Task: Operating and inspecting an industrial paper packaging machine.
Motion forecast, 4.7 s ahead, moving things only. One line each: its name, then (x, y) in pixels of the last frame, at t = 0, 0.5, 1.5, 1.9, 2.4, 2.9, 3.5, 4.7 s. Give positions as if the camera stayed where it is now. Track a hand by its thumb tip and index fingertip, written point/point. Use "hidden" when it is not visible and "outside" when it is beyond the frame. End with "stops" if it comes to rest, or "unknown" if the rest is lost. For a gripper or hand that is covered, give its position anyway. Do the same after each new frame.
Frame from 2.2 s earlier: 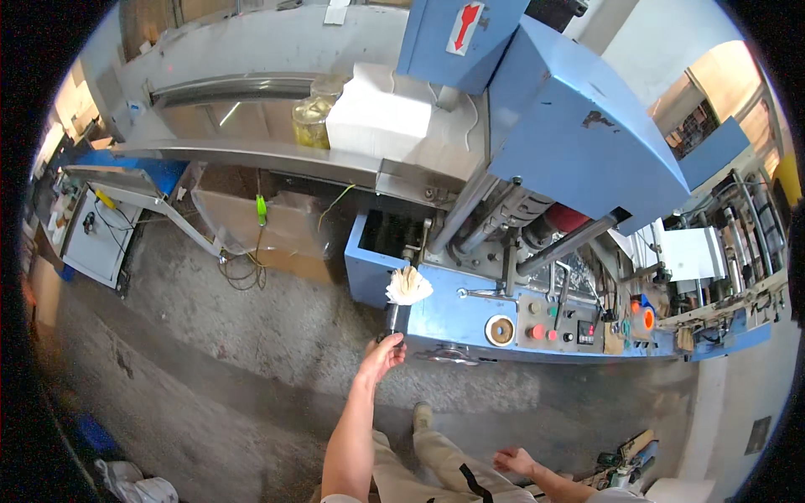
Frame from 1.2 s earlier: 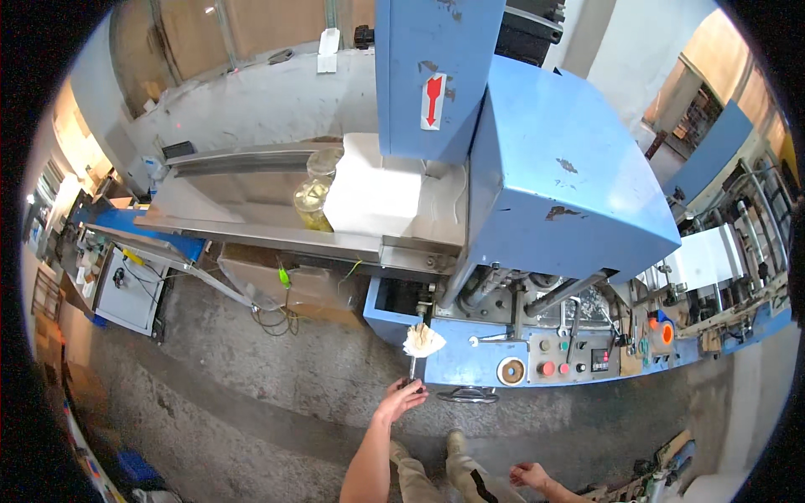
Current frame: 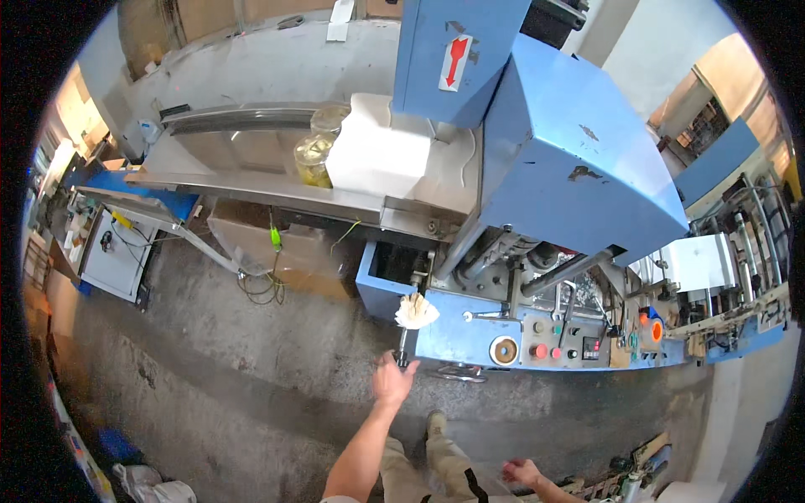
black star knob on steel shaft: (401, 360) (401, 359) (395, 357) (385, 365) (390, 362) stops
left hand: (421, 365)/(397, 357) (418, 361)/(396, 354) (417, 349)/(424, 355) (411, 353)/(418, 361) (415, 354)/(423, 358) (390, 354)/(402, 361) (405, 464)/(400, 473) (402, 464)/(399, 468)
right hand: (507, 465)/(505, 469) (507, 467)/(506, 469) (528, 478)/(526, 481) (531, 476)/(528, 477) (520, 477)/(517, 479) (536, 429)/(536, 430) (566, 362)/(574, 359) (556, 372)/(557, 364)

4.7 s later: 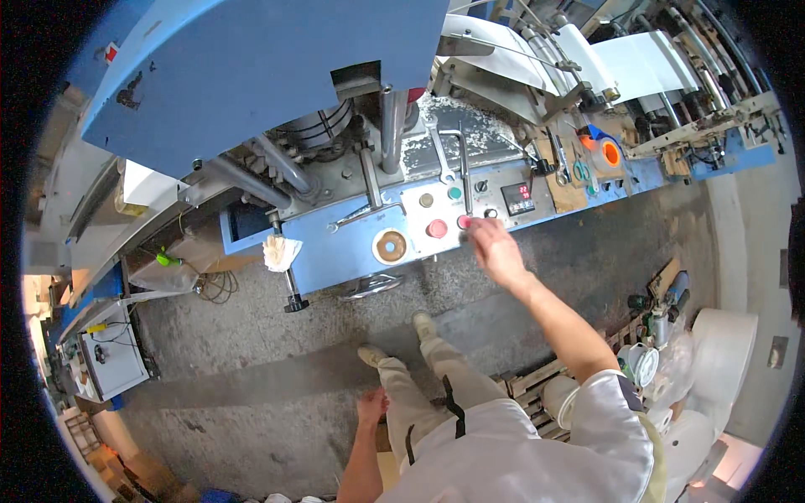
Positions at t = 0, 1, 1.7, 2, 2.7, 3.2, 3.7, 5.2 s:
left hand: (387, 388)/(388, 393) (416, 401)/(405, 402) (421, 398)/(415, 399) (422, 399)/(413, 400) (434, 400)/(419, 398) (429, 396)/(418, 394) (422, 395)/(415, 395) (420, 394)/(414, 395)
right hand: (485, 244)/(483, 233) (472, 390)/(477, 380) (464, 389)/(458, 369) (459, 389)/(454, 370) (455, 383)/(454, 372) (461, 381)/(462, 372) (461, 381)/(456, 365) (459, 381)/(453, 365)

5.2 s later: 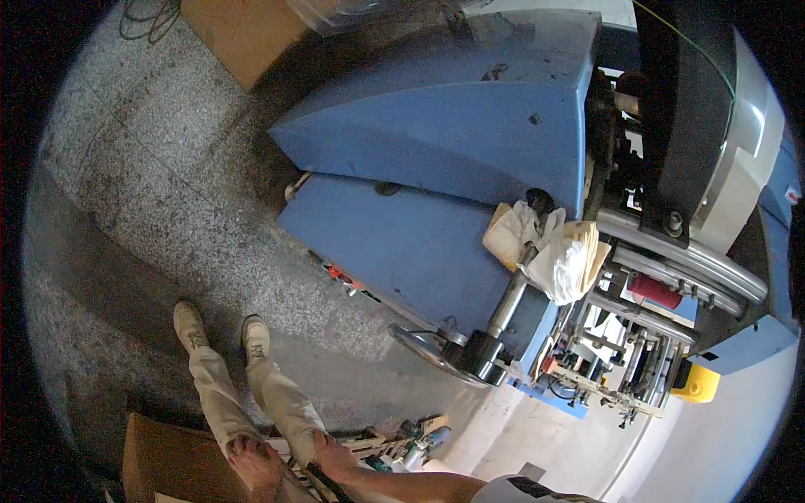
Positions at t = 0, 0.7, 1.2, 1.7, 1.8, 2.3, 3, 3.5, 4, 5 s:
left hand: (271, 450)/(253, 442) (271, 457)/(254, 446) (197, 437)/(193, 441) (112, 418)/(108, 410) (87, 398)/(85, 390) unknown
right hand: (329, 455)/(323, 431) (305, 447)/(305, 435) (341, 418)/(336, 414) (338, 427)/(329, 425) (313, 423)/(308, 418) (261, 332)/(249, 327) (176, 442)/(162, 430) (139, 425)/(126, 418) (153, 416)/(138, 400) (193, 333)/(182, 319)

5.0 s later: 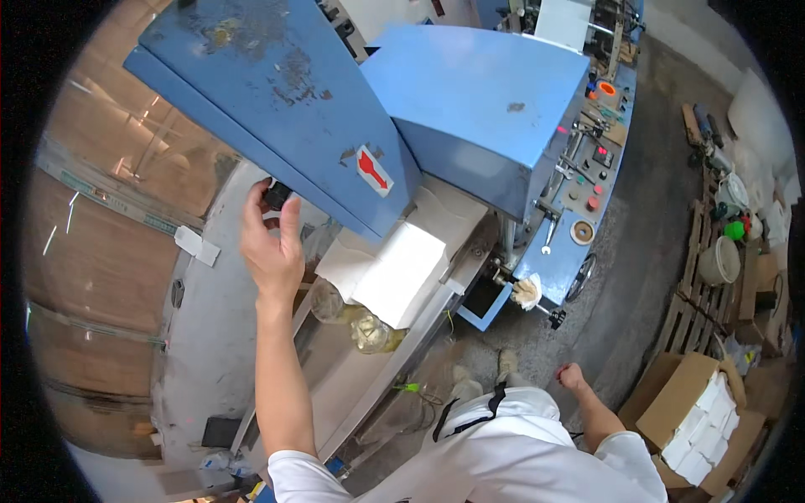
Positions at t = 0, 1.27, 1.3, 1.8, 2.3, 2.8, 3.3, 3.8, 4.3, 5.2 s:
black knob screw: (277, 195) (275, 194) (276, 191) (274, 197) (287, 194) (287, 198) (279, 193) (279, 196) (279, 192) (297, 191)
left hand: (297, 200)/(266, 180) (289, 188)/(287, 192) (292, 187)/(293, 191) (289, 182)/(274, 178) (287, 182)/(288, 181) (288, 179)/(285, 179) (306, 188)/(287, 182) (290, 187)/(285, 183) (287, 179)/(293, 183) (298, 185)/(304, 192)
right hand: (563, 374)/(558, 377) (556, 375)/(550, 377) (557, 375)/(551, 377) (555, 375)/(550, 377) (554, 373)/(548, 376) (555, 372)/(550, 375) (554, 369)/(548, 372) (556, 364)/(549, 368) (491, 325)/(482, 321) (380, 260)/(382, 228)

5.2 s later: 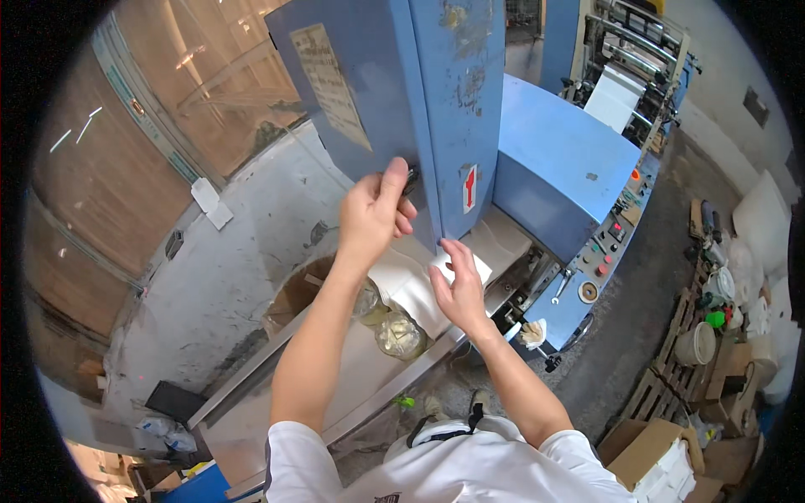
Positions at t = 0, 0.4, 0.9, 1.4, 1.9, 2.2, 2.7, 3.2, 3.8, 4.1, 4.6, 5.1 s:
black knob screw: (407, 180) (407, 184) (374, 205) (318, 368) (321, 376) stops
blue metal cover door: (365, 101) (365, 101) (365, 108) (264, 165) (250, 201) (258, 213) stops
small crumpled white paper bag: hidden hidden hidden (436, 198) (436, 198) (436, 198) (440, 183) (452, 180) (444, 184) (453, 182) (453, 182) (353, 240)
left hand: (418, 175)/(404, 184) (422, 174)/(409, 186) (366, 184)/(383, 212) (322, 367)/(322, 365) (329, 382)/(316, 371) (327, 346)/(325, 337) (443, 207)/(446, 194) (452, 211)/(469, 189) (447, 203)/(452, 180) (457, 194)/(452, 176) (451, 201)/(447, 194) (332, 247)/(341, 247)
right hand: (439, 269)/(449, 241) (436, 268)/(447, 241) (432, 271)/(444, 243) (339, 306)/(338, 284) (265, 303)/(263, 277) (341, 327)/(334, 315) (461, 356)/(457, 348) (463, 362)/(462, 357) (461, 360)/(461, 357) (462, 360)/(462, 356) (466, 366)/(466, 359) (446, 364)/(444, 356)

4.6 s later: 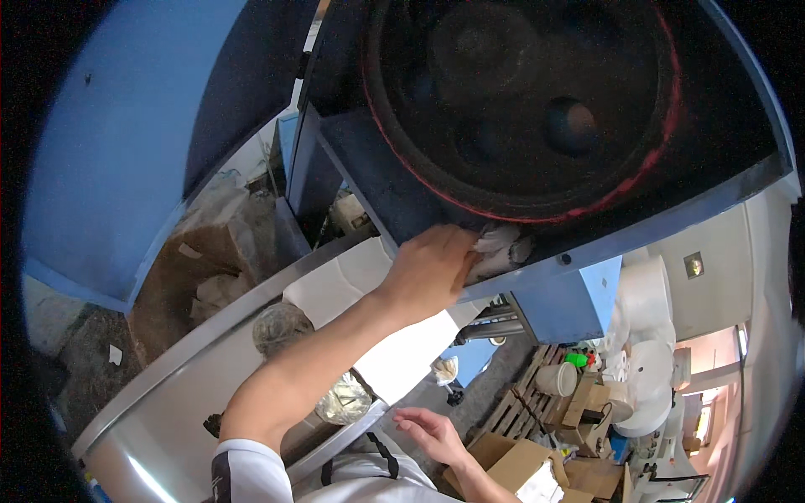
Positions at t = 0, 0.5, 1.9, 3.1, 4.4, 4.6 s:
small crumpled white paper bag: (496, 240) (339, 300) (245, 387) hidden (211, 417) hidden
long white paper bag: (506, 259) (506, 259) (506, 259) (496, 259) (315, 344) (305, 362)
left hand: (473, 256)/(471, 244) (296, 306)/(306, 300) (233, 384)/(213, 368) (470, 284)/(482, 267) (282, 406)/(277, 390) (297, 368)/(303, 349)
right hand: (408, 424)/(401, 412) (395, 429)/(387, 417) (321, 482)/(310, 459) (353, 453)/(345, 436) (349, 387)/(329, 343) (345, 410)/(326, 362)

